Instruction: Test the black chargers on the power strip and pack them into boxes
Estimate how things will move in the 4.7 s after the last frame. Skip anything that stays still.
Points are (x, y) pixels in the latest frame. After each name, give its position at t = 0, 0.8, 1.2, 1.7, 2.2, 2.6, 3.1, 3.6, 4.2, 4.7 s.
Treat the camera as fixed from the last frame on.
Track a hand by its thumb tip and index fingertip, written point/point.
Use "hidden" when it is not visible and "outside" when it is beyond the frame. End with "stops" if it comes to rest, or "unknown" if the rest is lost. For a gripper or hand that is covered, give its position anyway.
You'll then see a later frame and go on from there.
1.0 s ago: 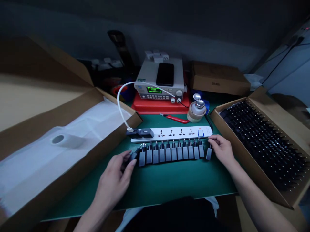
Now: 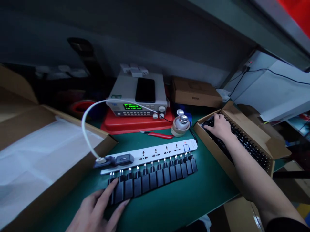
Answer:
bunch of black chargers: (211, 122) (207, 122) (208, 121) (217, 117) (207, 176) (209, 176) (207, 170) (206, 168) (207, 169) (209, 175)
bunch of black chargers: hidden hidden hidden hidden hidden (217, 120) (218, 118) (217, 119) (220, 116) (226, 105)
left hand: (120, 198)/(115, 179) (124, 197)/(115, 178) (123, 198)/(115, 178) (122, 198)/(115, 177) (177, 160)/(178, 143) (212, 121)/(223, 113) (211, 120)/(224, 115) (210, 120)/(219, 118) (214, 119)/(225, 116) (221, 113)/(233, 99)
right hand: (206, 125)/(215, 116) (201, 126)/(211, 119) (202, 126)/(210, 118) (212, 121)/(221, 112) (216, 186)/(209, 172) (208, 183)/(208, 165) (207, 171)/(205, 164) (205, 168)/(204, 164) (210, 170)/(206, 163) (208, 180)/(209, 163)

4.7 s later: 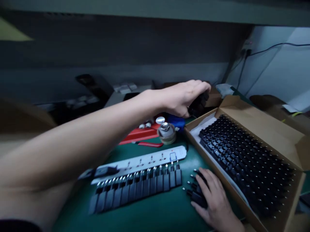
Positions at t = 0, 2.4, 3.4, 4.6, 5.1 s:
bunch of black chargers: (198, 191) hidden (190, 174) (193, 173) (193, 173)
bunch of black chargers: (199, 104) hidden (73, 210) (76, 206) (76, 206)

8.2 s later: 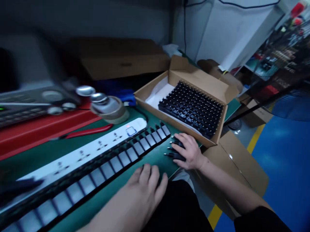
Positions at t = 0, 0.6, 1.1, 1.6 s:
bunch of black chargers: (178, 150) (178, 150) (176, 153) (160, 166)
bunch of black chargers: hidden (156, 177) (94, 217) outside
left hand: (152, 193)/(163, 177) (154, 199)/(164, 168) outside/(81, 206) outside
right hand: (174, 161)/(172, 145) (178, 159)/(173, 147) (174, 163)/(167, 148) (137, 199)/(122, 184)

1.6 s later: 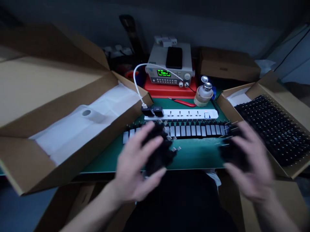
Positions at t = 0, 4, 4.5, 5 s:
bunch of black chargers: (234, 151) (194, 150) stops
bunch of black chargers: (159, 150) (171, 150) stops
bunch of black chargers: hidden (262, 97) (256, 100) (257, 98)
left hand: (165, 167)/(168, 145) (235, 103)/(240, 96) (247, 108)/(262, 97) (249, 104)/(262, 96)
right hand: (212, 160)/(215, 142) (226, 163)/(235, 142) (225, 150)/(234, 140) unknown

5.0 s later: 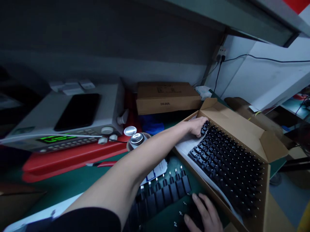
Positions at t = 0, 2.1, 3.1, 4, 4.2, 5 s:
bunch of black chargers: (204, 128) hidden outside stops
pair of black chargers: hidden hidden hidden (88, 200) (79, 207) (85, 202)
pair of black chargers: hidden hidden outside (99, 200) (97, 195) (113, 190)

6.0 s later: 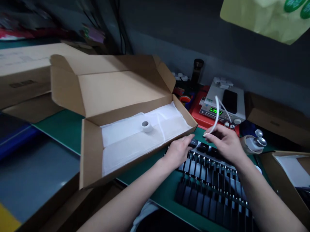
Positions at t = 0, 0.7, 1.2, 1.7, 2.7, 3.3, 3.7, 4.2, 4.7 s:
white test cable: (217, 106) (212, 107) (243, 105) (213, 111) (215, 109) (215, 110) (214, 111) (221, 122) (207, 130)
pair of black chargers: (197, 145) (194, 151) (200, 150) (182, 115) (187, 125) stops
left hand: (190, 147)/(195, 136) (195, 154)/(199, 149) (201, 159)/(205, 146) (187, 126)/(187, 108) (193, 127)/(188, 128) unknown
right hand: (203, 136)/(203, 136) (206, 145)/(206, 147) (223, 140)/(223, 139) (217, 149)/(218, 152) (217, 149)/(217, 152) (217, 149)/(217, 153) (220, 149)/(218, 152) (232, 154)/(231, 157) (236, 155)/(228, 156)

